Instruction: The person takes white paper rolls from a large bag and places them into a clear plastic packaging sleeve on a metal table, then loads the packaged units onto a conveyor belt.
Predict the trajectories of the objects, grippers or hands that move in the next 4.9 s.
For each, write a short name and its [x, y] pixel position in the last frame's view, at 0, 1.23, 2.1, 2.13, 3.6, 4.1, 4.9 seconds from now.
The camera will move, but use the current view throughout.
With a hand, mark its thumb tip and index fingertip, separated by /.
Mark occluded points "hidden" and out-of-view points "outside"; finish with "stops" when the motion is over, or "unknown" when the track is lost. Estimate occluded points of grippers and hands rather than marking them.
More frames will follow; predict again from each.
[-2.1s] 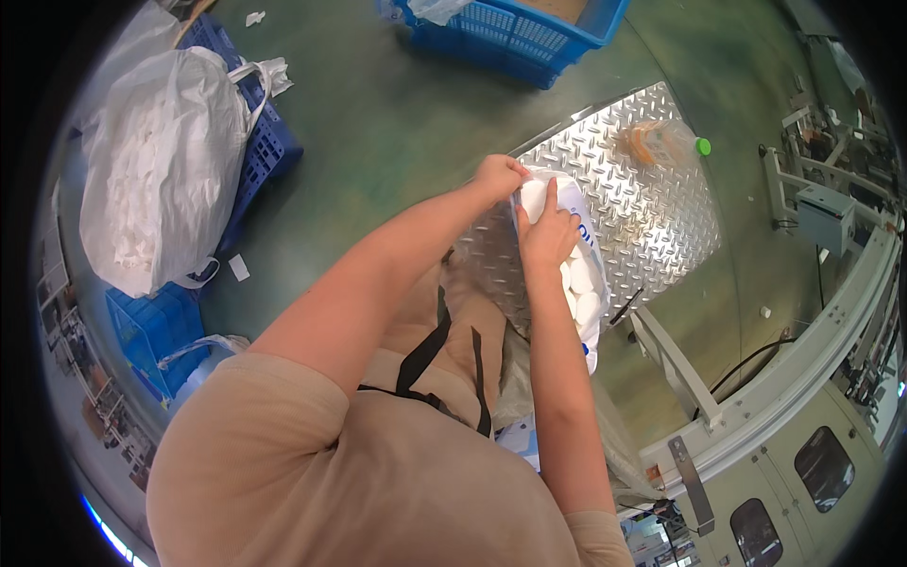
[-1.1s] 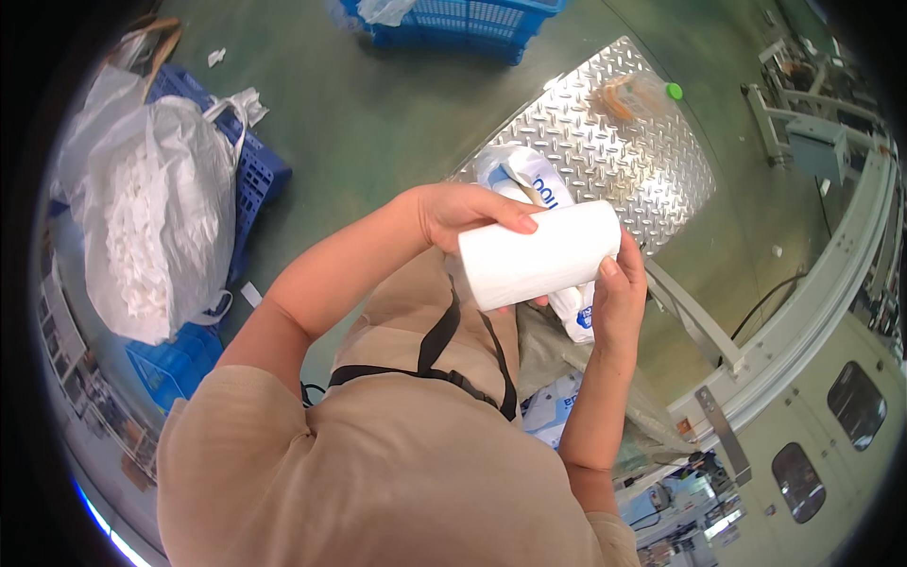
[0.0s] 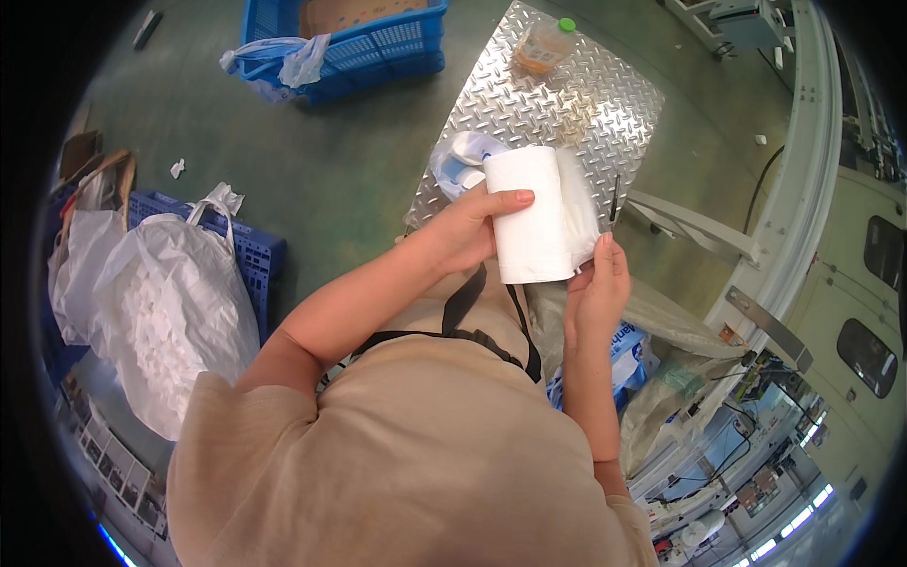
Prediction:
plastic bottle with green cap: [544, 47] [544, 47] [544, 47] [544, 47] [544, 47] [539, 53] [734, 206]
white paper roll: [530, 214] [539, 235] [321, 348] [313, 353] [439, 270] [408, 217] [468, 186]
left hand: [530, 192]/[544, 178] [554, 195]/[565, 213] [281, 326]/[317, 307] [272, 336]/[305, 316] [396, 224]/[468, 231] [386, 189]/[428, 181] [410, 107]/[519, 116]
right hand: [606, 238]/[593, 235] [624, 274]/[606, 271] [538, 252]/[536, 290] [517, 244]/[512, 282] [561, 138]/[601, 113] [537, 63]/[565, 36] [702, 241]/[789, 176]

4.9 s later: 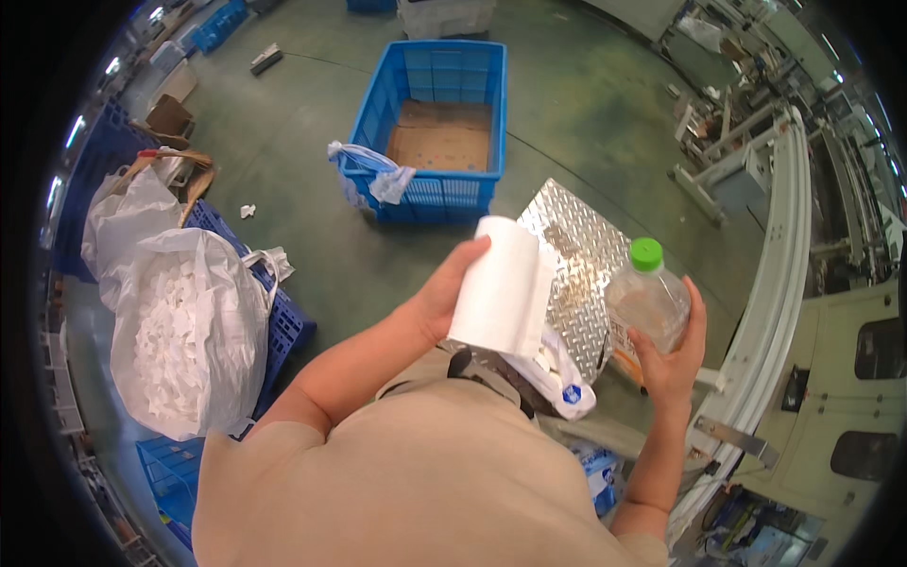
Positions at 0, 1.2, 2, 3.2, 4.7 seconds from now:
white and blue plastic packaging sleeve: [550, 371] [550, 371] [550, 371] [550, 371] [553, 349]
plastic bottle with green cap: [646, 305] [582, 336] [579, 341] [581, 301] [581, 295]
white paper roll: [500, 286] [477, 304] [477, 254] [481, 305] hidden
left hand: [486, 237]/[533, 258] [464, 253]/[514, 266] [450, 202]/[511, 208] [494, 296]/[500, 286] [510, 350]/[539, 322]
right hand: [630, 332]/[687, 282] [602, 366]/[598, 300] [594, 374]/[605, 310] [577, 306]/[603, 302] [537, 360]/[549, 347]

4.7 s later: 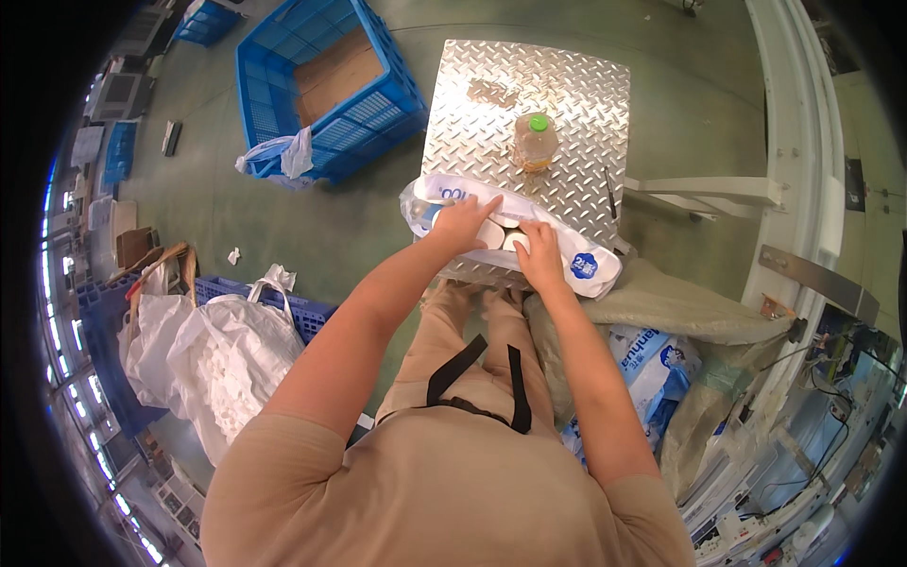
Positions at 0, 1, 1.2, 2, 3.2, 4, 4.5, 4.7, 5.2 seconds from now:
white and blue plastic packaging sleeve: [517, 227] [485, 216] [502, 230] [520, 237] [504, 225] [504, 225] [522, 229] [512, 227] [505, 230]
white paper roll: [516, 244] [504, 245] [624, 246] [821, 358] [853, 156] hidden hidden hidden hidden
white paper roll: hidden hidden hidden hidden [805, 391] [831, 171] hidden hidden hidden
white paper roll: hidden hidden hidden hidden [646, 264] [798, 399] hidden hidden hidden
left hand: [482, 248]/[499, 200] [495, 256]/[521, 214] [488, 259]/[511, 209] [490, 244]/[519, 199] [625, 253]/[614, 240] [519, 234]/[519, 237] [527, 268]/[564, 235] [523, 262]/[572, 237] [536, 276]/[570, 232]
right hand: [515, 245]/[521, 223] [525, 274]/[535, 230] [627, 301]/[657, 265] [817, 378]/[808, 361] [822, 424]/[809, 422] [809, 414]/[800, 408] [599, 265]/[627, 264] [580, 267]/[612, 251] [584, 263]/[614, 250]

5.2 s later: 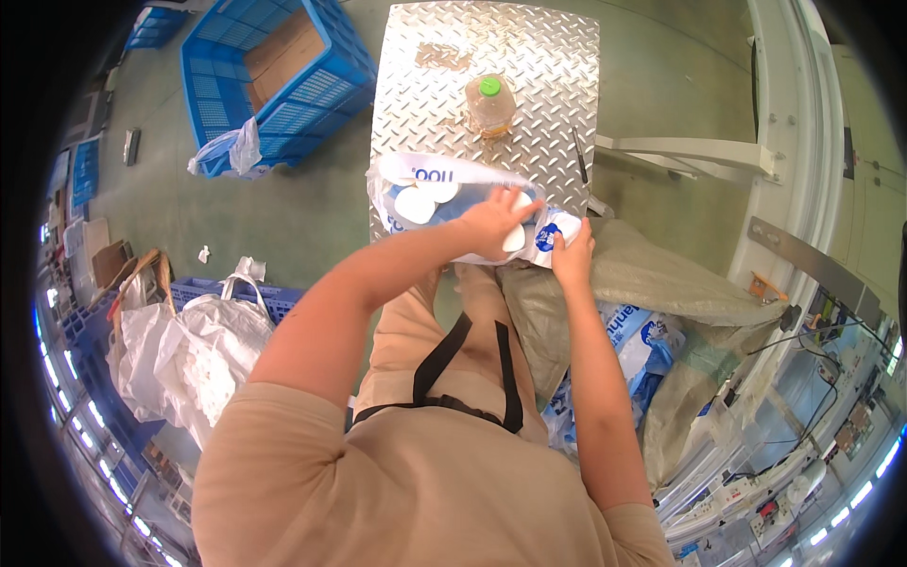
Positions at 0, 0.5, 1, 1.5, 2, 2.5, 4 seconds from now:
white and blue plastic packaging sleeve: [468, 203] [471, 196] [471, 196] [471, 196] [478, 206] [480, 205] [486, 205]
white paper roll: [520, 204] [583, 267] [786, 362] hidden hidden hidden hidden
white paper roll: [512, 237] [538, 323] [600, 295] [719, 330] hidden hidden hidden
left hand: [504, 251]/[539, 202] [485, 315]/[528, 248] [558, 279]/[575, 240] [610, 273]/[625, 240] [506, 240]/[524, 214] [519, 247]/[534, 215] [490, 249]/[504, 164]
right hand: [556, 234]/[589, 219] [603, 291]/[612, 253] [797, 396]/[785, 389] [742, 365]/[764, 329] [711, 320]/[731, 307] [581, 234]/[576, 236] [584, 224]/[595, 183]

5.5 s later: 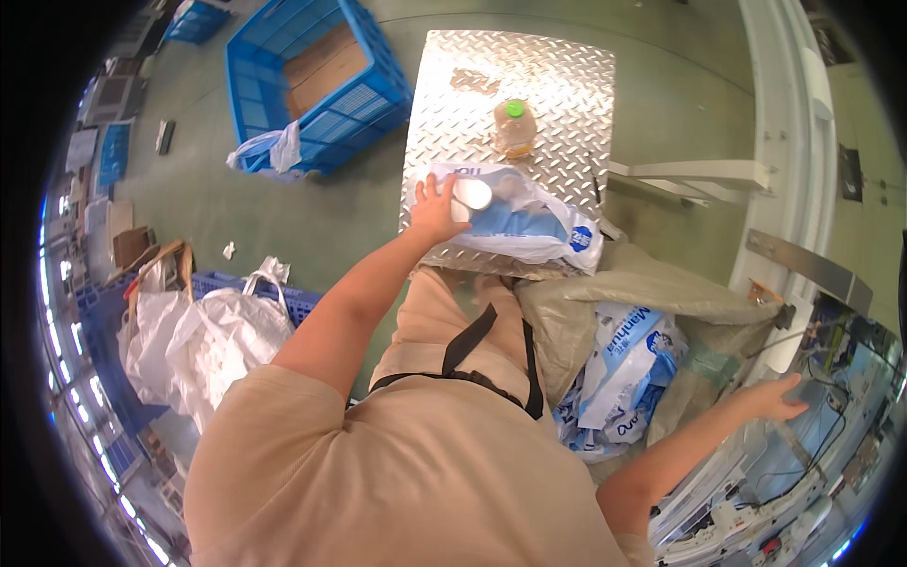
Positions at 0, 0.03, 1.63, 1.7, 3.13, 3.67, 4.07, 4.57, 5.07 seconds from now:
white and blue plastic packaging sleeve: [510, 217] [510, 217] [519, 192] [523, 189] [516, 215] [528, 364] [608, 394] hidden hidden
pair of white paper rolls: [465, 198] [465, 201] [810, 347] [812, 338] [794, 360] hidden hidden hidden hidden
left hand: [466, 226]/[455, 176] [465, 228]/[454, 178] [429, 199]/[436, 176] [433, 201]/[436, 174] [434, 227]/[412, 202] [483, 381]/[501, 380] [421, 287]/[437, 274] [314, 366]/[316, 366] [298, 325]/[304, 326]
right hand: [793, 361]/[795, 369] [790, 348]/[797, 359] [823, 388]/[813, 358] [824, 382]/[815, 353] [804, 372]/[798, 366] [496, 374]/[538, 340] [604, 416]/[618, 405] [534, 366]/[548, 359] [514, 221]/[537, 214]

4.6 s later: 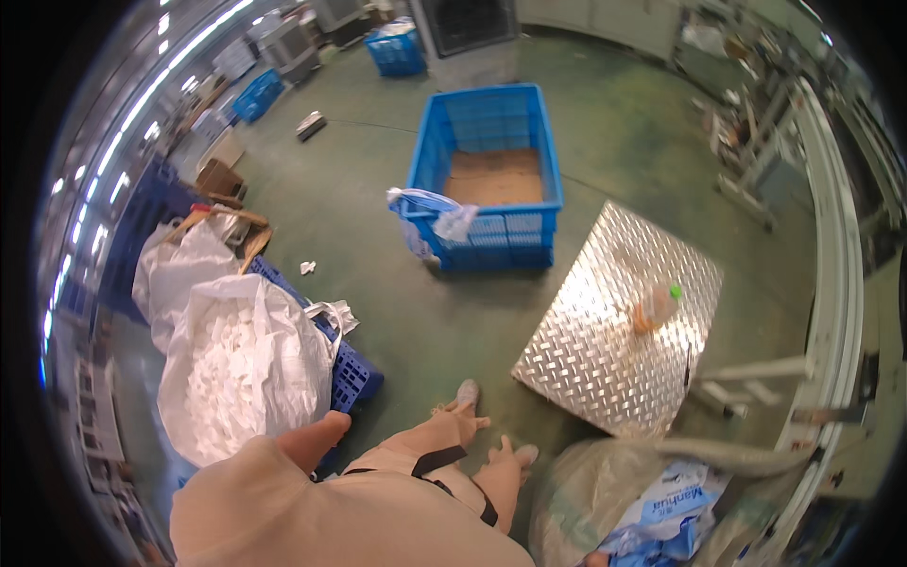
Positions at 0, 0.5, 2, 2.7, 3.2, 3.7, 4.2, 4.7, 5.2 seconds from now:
blue crate with cardboard liner and plastic pull strap: [486, 177] [486, 177] [486, 177] [486, 177] [486, 177] [492, 167] [472, 156] [368, 109] hidden
left hand: [347, 420]/[347, 421] [357, 375]/[359, 379] [252, 194]/[254, 195] [254, 170]/[256, 173] [279, 138]/[280, 141] [256, 168]/[258, 170] [267, 168]/[267, 172] [260, 187]/[263, 190] [252, 166]/[254, 169]
right hand: [585, 510]/[598, 507] [633, 377]/[648, 378] [369, 160]/[374, 162] [297, 147]/[299, 149] [316, 220]/[318, 233] [411, 214]/[412, 244] [386, 209]/[395, 219] [284, 153]/[289, 153] [256, 140]/[258, 141]

